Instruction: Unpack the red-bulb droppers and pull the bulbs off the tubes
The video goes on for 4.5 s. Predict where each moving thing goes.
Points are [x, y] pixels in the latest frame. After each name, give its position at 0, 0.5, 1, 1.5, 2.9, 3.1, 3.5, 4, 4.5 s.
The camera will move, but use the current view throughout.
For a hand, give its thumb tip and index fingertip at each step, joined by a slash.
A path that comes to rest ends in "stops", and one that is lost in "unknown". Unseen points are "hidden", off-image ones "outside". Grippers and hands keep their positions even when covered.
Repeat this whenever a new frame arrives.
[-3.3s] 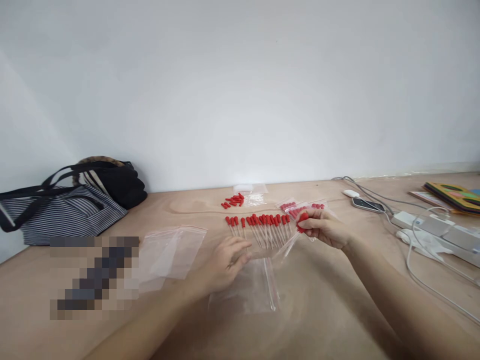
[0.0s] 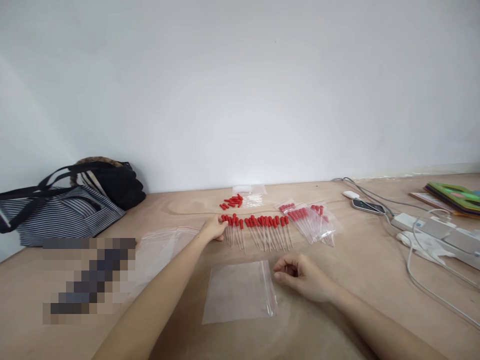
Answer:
empty clear zip bag: [239, 292] [239, 294] [167, 248] [166, 250] [162, 253] stops
clear zip bag for droppers: [310, 224] [310, 224] [310, 224] [310, 224] [228, 291] [226, 298] [220, 301] [218, 302] [218, 304]
left hand: [227, 222]/[224, 222] [247, 286]/[244, 276] [166, 235]/[161, 232] [195, 253]/[199, 240] [244, 272]/[256, 258] [247, 278]/[262, 272] [246, 275]/[249, 279] [245, 275]/[249, 282] [251, 284]/[249, 287]
right hand: [276, 276]/[277, 279] [266, 292]/[271, 294] [289, 247]/[290, 252] [309, 219]/[319, 218] [253, 279]/[253, 285] [257, 281]/[254, 292] [259, 290]/[252, 291] [256, 289]/[255, 294] [255, 291]/[254, 296]

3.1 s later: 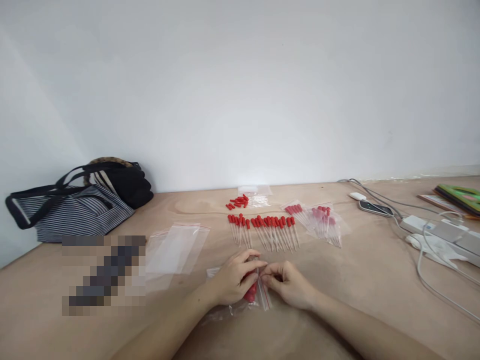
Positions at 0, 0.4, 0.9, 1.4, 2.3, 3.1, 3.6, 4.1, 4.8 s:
clear zip bag for droppers: [239, 294] [233, 297] [231, 297] [231, 299] [232, 306] [233, 306] [232, 307] [233, 309] [237, 310]
left hand: [255, 276]/[269, 271] [254, 274]/[257, 278] [253, 273]/[257, 281] [259, 282]/[257, 286] [258, 276]/[257, 289] [258, 275]/[258, 288] [261, 278]/[261, 281] [255, 273]/[258, 283] [257, 275]/[265, 283]
right hand: [265, 280]/[261, 290] [266, 288]/[260, 289] [265, 287]/[264, 292] [263, 289]/[262, 295] [266, 291]/[264, 297] [264, 290]/[264, 295] [265, 298]/[262, 300] [272, 289]/[264, 288] [265, 290]/[268, 295]

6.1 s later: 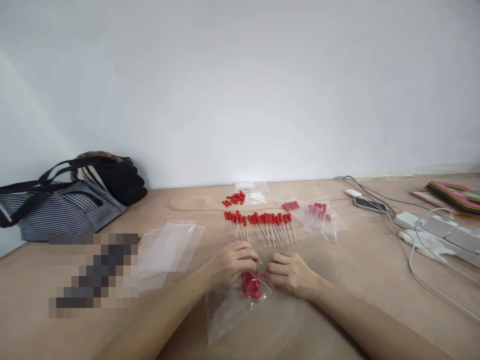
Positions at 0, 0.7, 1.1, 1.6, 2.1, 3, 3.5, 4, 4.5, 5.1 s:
clear zip bag for droppers: [236, 299] [247, 291] [247, 286] [247, 285] [246, 283] [246, 286] [245, 288] [240, 293] stops
bunch of red-bulb droppers: hidden hidden hidden hidden [252, 275] [262, 278] [284, 256] [284, 228] [231, 220] [221, 228]
left hand: [252, 266]/[258, 274] [250, 298]/[258, 265] [249, 287]/[258, 264] [247, 287]/[256, 267] [245, 284]/[255, 268] [247, 288]/[255, 273] [244, 291]/[251, 272] [286, 245]/[284, 238] [246, 225]/[233, 232] [234, 230]/[218, 232]
right hand: [267, 278]/[273, 283] [267, 293]/[271, 287] [262, 293]/[267, 280] [262, 287]/[268, 281] [254, 293]/[262, 270] [260, 287]/[258, 282] [296, 256]/[295, 251] [288, 224]/[286, 221] [269, 230]/[269, 232] [274, 278]/[272, 283]

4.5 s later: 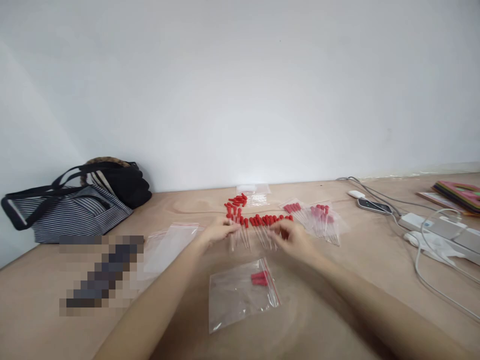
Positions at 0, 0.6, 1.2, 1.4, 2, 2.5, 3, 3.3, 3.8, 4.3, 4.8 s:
bunch of red-bulb droppers: [233, 222] [223, 230] [219, 232] [219, 232] [219, 232] [219, 232] [219, 232] [219, 232] [216, 230] [224, 228] [226, 228]
bunch of red-bulb droppers: [249, 280] [249, 280] [249, 280] [251, 280] [268, 281] [293, 241] [267, 232] [251, 228] [255, 227] [255, 226] [257, 230]
left hand: [248, 227]/[236, 234] [236, 232]/[221, 234] [250, 296]/[255, 271] [252, 301]/[256, 268] [251, 302]/[257, 271] [251, 292]/[257, 263] [271, 246]/[269, 260] [254, 235]/[253, 251] [218, 230]/[220, 227] [225, 230]/[228, 226] [222, 230]/[225, 224]
right hand: [271, 232]/[271, 234] [276, 280]/[274, 285] [273, 286]/[265, 279] [266, 291]/[260, 277] [285, 286]/[280, 281] [304, 229]/[300, 226] [270, 218]/[271, 217] [245, 230]/[251, 234] [253, 237]/[257, 238] [251, 231]/[255, 231] [263, 289]/[273, 284]

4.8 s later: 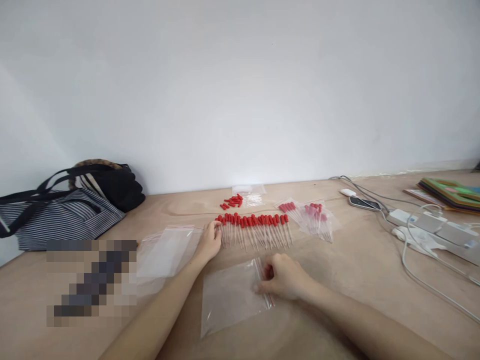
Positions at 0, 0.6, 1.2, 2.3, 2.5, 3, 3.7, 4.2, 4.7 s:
clear zip bag for droppers: [236, 296] [291, 316] [332, 247] [328, 248] stops
clear zip bag for droppers: [294, 213] [294, 213] [294, 213] [251, 234] [237, 262] [227, 281] [228, 289] [225, 296] [226, 297]
left hand: [217, 231]/[221, 225] [261, 300]/[267, 283] [258, 291]/[267, 284] [250, 220]/[252, 221] [243, 245]/[243, 242] [238, 270]/[243, 260] [254, 272]/[251, 278] [249, 272]/[251, 286] [249, 272]/[252, 285]
right hand: [259, 288]/[269, 283] [304, 282]/[299, 262] [333, 227]/[322, 227] [270, 238]/[274, 244] [265, 252]/[267, 254] [254, 275]/[253, 278] [260, 283]/[256, 286] [258, 287]/[255, 292] [257, 287]/[257, 293]

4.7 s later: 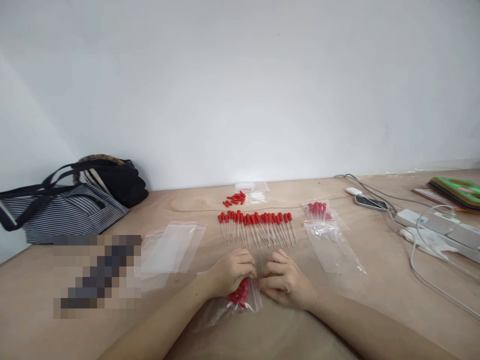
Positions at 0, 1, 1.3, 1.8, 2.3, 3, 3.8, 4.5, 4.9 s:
clear zip bag for droppers: [230, 296] [231, 297] [230, 298] [230, 299] [230, 301] [236, 287] [236, 284] [237, 285] [240, 286]
bunch of red-bulb droppers: hidden hidden hidden hidden hidden hidden hidden [243, 280] [268, 259]
left hand: [252, 270]/[255, 283] [252, 271]/[255, 283] [253, 272]/[253, 284] [254, 276]/[256, 283] [253, 271]/[253, 285] [248, 308]/[254, 264] [248, 296]/[254, 264] stops

